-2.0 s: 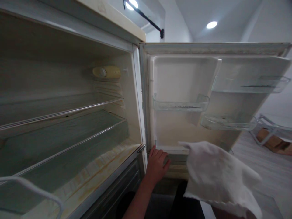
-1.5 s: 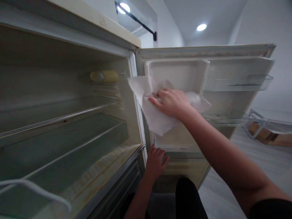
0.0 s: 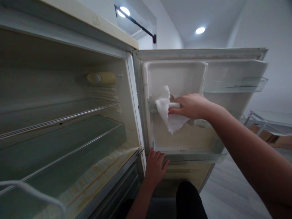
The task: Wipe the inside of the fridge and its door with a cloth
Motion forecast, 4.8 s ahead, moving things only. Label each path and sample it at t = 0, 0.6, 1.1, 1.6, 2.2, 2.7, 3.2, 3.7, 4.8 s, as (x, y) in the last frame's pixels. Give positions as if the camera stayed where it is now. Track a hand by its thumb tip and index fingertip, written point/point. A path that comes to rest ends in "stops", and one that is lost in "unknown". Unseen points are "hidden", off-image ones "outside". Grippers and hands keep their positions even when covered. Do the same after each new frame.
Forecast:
white cloth: (170, 112) (171, 102) (182, 22) (169, 87) (157, 99) (174, 87) (150, 120) (150, 107) (182, 107)
right hand: (165, 110)/(178, 109) (170, 82)/(169, 96) (166, 73)/(159, 61) (175, 90)/(166, 76) (158, 96)/(152, 91) (182, 88)/(174, 81) (154, 139)/(144, 116) (155, 114)/(151, 102) (187, 106)/(185, 102)

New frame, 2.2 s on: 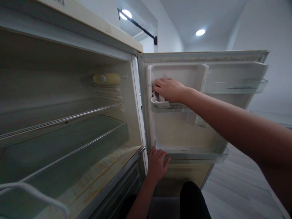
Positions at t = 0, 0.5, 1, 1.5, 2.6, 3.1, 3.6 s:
white cloth: (160, 99) (176, 88) (154, 118) (154, 107) (184, 107) (158, 107) (199, 118)
right hand: (161, 96)/(155, 91) (184, 89)/(177, 82) (158, 136)/(148, 114) (158, 113)/(155, 101) (188, 106)/(187, 102) (158, 105)/(155, 103) (198, 127)/(198, 116)

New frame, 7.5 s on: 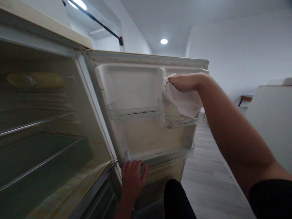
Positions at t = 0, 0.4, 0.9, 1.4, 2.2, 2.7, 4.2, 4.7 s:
white cloth: (183, 99) (189, 96) (187, 101) (185, 100) (172, 87) (184, 93) (185, 113) (184, 114)
left hand: (145, 166)/(143, 163) (143, 169)/(141, 165) (139, 155)/(141, 155) (137, 149)/(138, 150) (146, 160)/(144, 165) (145, 160)/(143, 166) (144, 161)/(142, 167) (144, 162)/(142, 167)
right hand: (164, 80)/(168, 89) (177, 98)/(184, 97) (173, 104)/(179, 99) (171, 103)/(177, 98) (166, 97)/(168, 83) (188, 91)/(190, 87) (178, 123)/(166, 113) (185, 117)/(180, 109)

